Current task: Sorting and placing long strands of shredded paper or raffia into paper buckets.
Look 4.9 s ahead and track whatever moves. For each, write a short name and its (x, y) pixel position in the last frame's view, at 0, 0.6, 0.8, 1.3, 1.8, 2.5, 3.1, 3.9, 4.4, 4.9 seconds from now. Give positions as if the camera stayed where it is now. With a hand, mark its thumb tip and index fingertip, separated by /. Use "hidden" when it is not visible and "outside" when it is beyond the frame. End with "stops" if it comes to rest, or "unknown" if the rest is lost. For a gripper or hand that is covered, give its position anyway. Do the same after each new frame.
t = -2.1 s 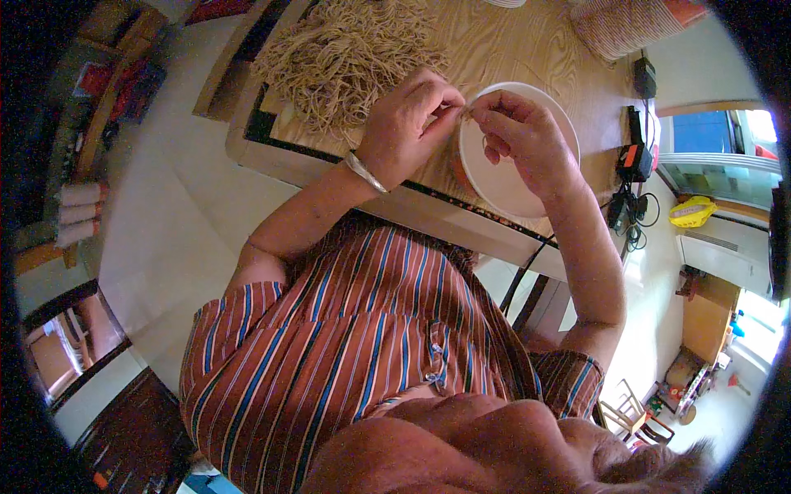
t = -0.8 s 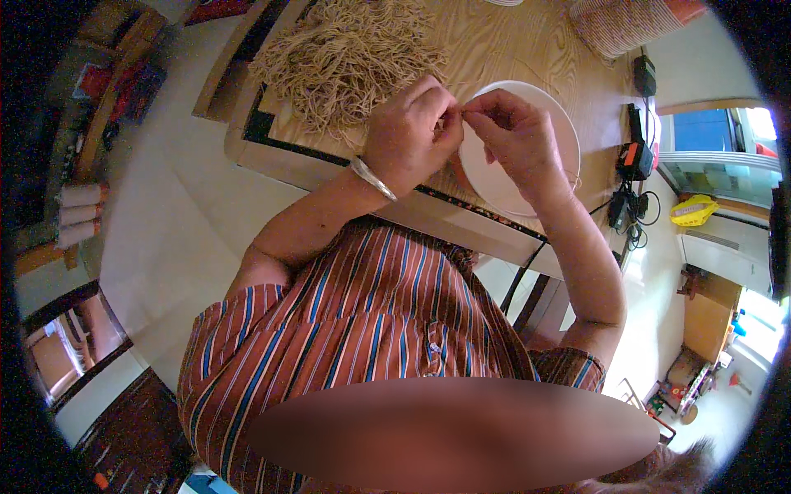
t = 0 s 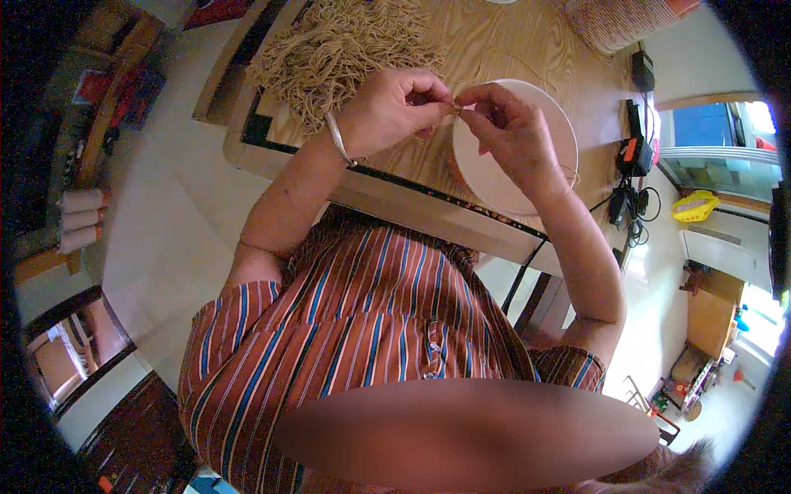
left hand: (447, 110)/(447, 106) (448, 107)/(453, 113) (461, 116)/(457, 115) (448, 114)/(452, 112) (438, 108)/(441, 103) (422, 83)/(431, 84) (438, 108)/(438, 108) (442, 109)/(442, 112) (440, 107)/(439, 106) (450, 105)/(447, 106)
right hand: (465, 114)/(463, 111) (462, 111)/(462, 108) (462, 112)/(464, 111) (460, 110)/(462, 110) (463, 112)/(463, 109) (457, 110)/(460, 111) (456, 109)/(458, 109) (457, 113)/(460, 111) (466, 114)/(470, 100) (475, 112)/(482, 101)

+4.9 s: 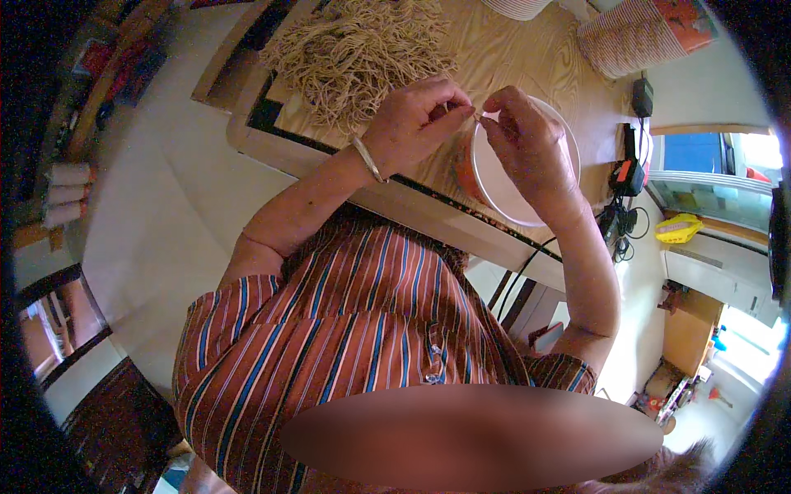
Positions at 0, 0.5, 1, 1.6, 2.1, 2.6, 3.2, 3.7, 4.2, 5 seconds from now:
left hand: (466, 112)/(462, 112) (472, 113)/(463, 106) (468, 128)/(467, 117) (462, 127)/(457, 117) (464, 131)/(465, 114) (464, 128)/(460, 121) (463, 142)/(464, 132) (468, 149)/(467, 135) (460, 140)/(460, 130) (478, 128)/(480, 120)
right hand: (490, 121)/(498, 112) (478, 119)/(483, 114) (483, 114)/(484, 117) (482, 122)/(483, 119) (484, 124)/(486, 125) (479, 116)/(481, 115) (478, 116)/(484, 113) (480, 109)/(484, 111) (488, 105)/(484, 99) (490, 103)/(489, 90)

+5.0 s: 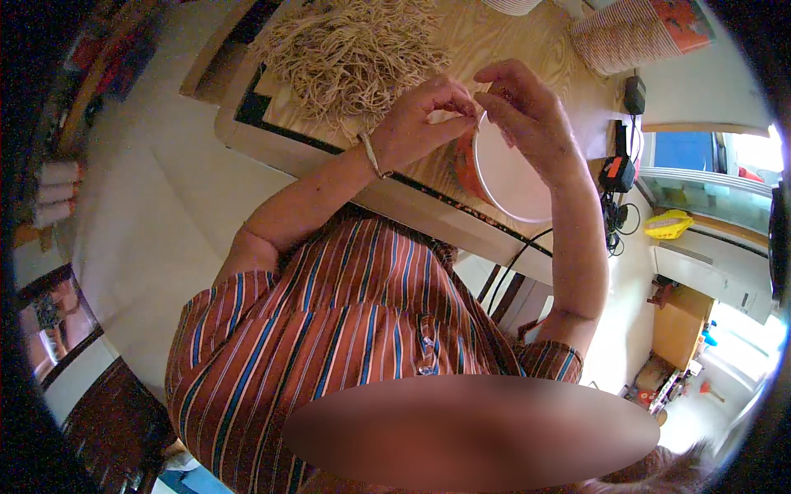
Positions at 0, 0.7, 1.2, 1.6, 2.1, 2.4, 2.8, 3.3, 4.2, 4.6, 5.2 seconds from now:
orange and white paper bucket: (518, 159) (520, 166) (522, 166) (522, 161) (525, 162) (526, 165) (520, 169) (519, 170) (512, 172) (521, 178) (543, 126)
tan twisted paper string: (478, 106) (478, 110) (480, 112) (490, 104) (503, 107) (518, 116) (518, 121) (523, 136) (494, 166) (484, 195) (511, 157)
left hand: (470, 123)/(472, 115) (469, 130)/(468, 121) (466, 125)/(469, 115) (479, 124)/(476, 116) (480, 126)/(477, 117) (486, 129)/(484, 108) (479, 125)/(482, 108) (487, 126)/(492, 106) (485, 118)/(484, 113) (478, 119)/(482, 112) (491, 90)/(491, 83)
right hand: (483, 98)/(482, 85) (482, 84)/(480, 66) (500, 79)/(504, 70) (504, 80)/(505, 64) (514, 95)/(519, 77) (532, 107)/(536, 90) (537, 130)/(543, 110) (539, 152)/(544, 134) (505, 187)/(504, 186) (494, 249)/(502, 235) (537, 191)/(541, 181)

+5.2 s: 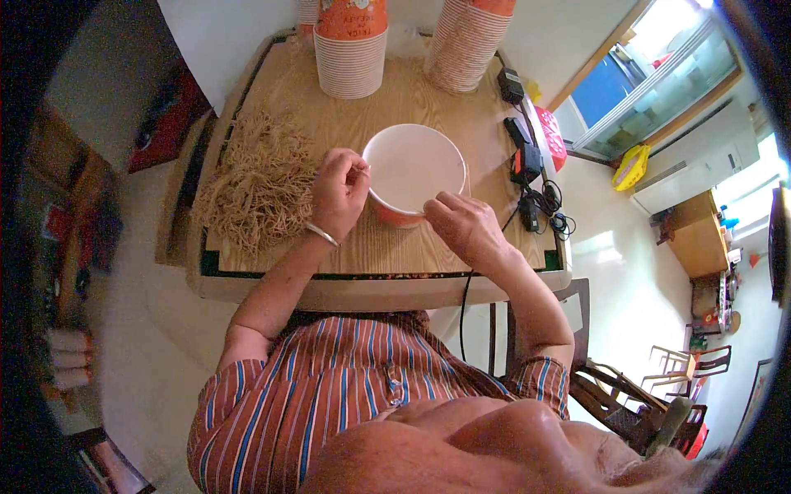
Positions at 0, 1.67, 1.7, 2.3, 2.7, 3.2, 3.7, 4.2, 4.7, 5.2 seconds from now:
orange and white paper bucket: (413, 173) (403, 157) (404, 157) (404, 156) (405, 156) (404, 156) (406, 158) (406, 164) (400, 171) (399, 168)
tan twisted paper string: (402, 211) (407, 195) (408, 194) (406, 195) (407, 194) (404, 197) (401, 205) (414, 197) (424, 175) (423, 159)
left hand: (364, 171)/(360, 166) (359, 131)/(356, 120) (360, 131)/(356, 121) (363, 137)/(360, 129) (366, 136)/(361, 130) (349, 148)/(353, 131) (357, 188)/(369, 178) (377, 189)/(383, 180) (406, 176)/(411, 175) (388, 156)/(403, 154)
right hand: (437, 225)/(434, 215) (448, 191)/(451, 186) (449, 189)/(453, 185) (451, 169)/(451, 179) (451, 169)/(453, 179) (459, 172)/(460, 166) (451, 191)/(448, 180) (459, 181)/(454, 173) (448, 190)/(443, 177) (443, 188)/(441, 180)

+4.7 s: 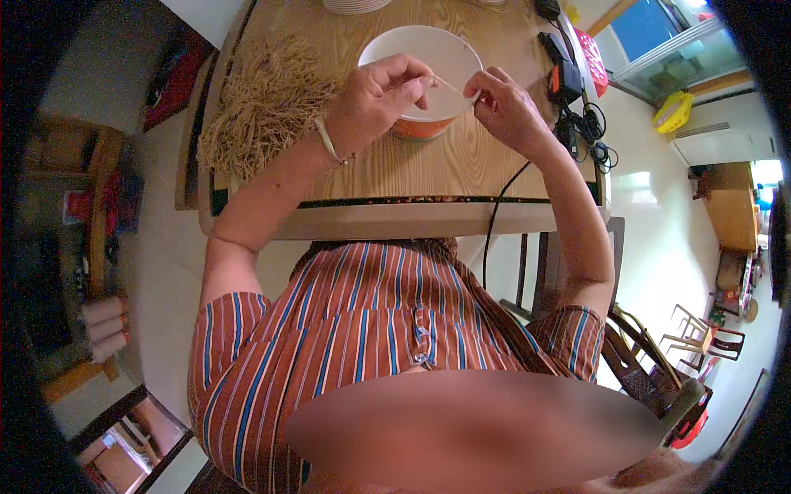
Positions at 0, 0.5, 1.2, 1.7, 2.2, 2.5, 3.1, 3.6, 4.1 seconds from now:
orange and white paper bucket: (420, 82) (419, 78) (428, 84) (429, 93) (438, 94) (449, 91) (498, 15) outside outside
tan twisted paper string: (449, 86) (446, 67) (407, 31) (404, 38) (416, 40) (432, 37) outside hidden hidden
left hand: (426, 86)/(432, 86) (403, 65)/(422, 62) (369, 54)/(369, 50) (360, 65)/(366, 58) (380, 87)/(367, 93) (391, 79)/(381, 90) outside outside unknown
right hand: (479, 104)/(472, 89) (472, 101)/(470, 92) (438, 21)/(438, 19) (440, 35)/(443, 32) (460, 53)/(472, 54) (479, 54)/(486, 58) (548, 3)/(553, 11) outside unknown

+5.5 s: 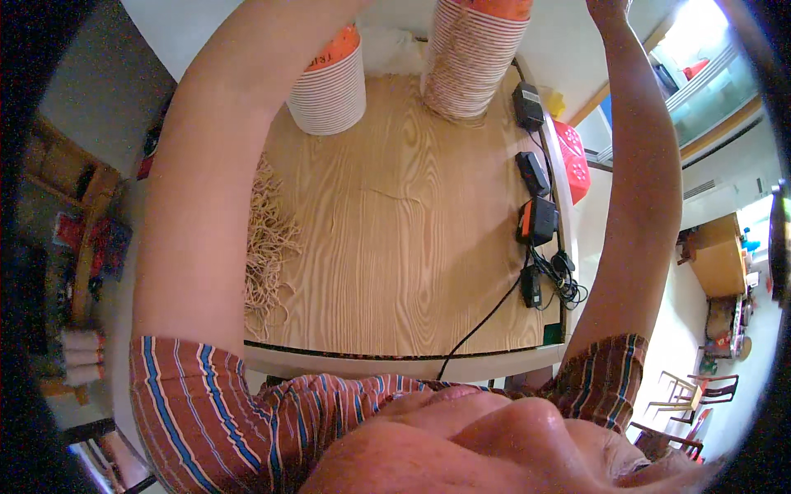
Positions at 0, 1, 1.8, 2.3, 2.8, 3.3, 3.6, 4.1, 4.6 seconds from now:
right hand: outside outside outside outside outside outside (541, 9)/(543, 9) (536, 15)/(537, 14) (532, 22)/(532, 16)

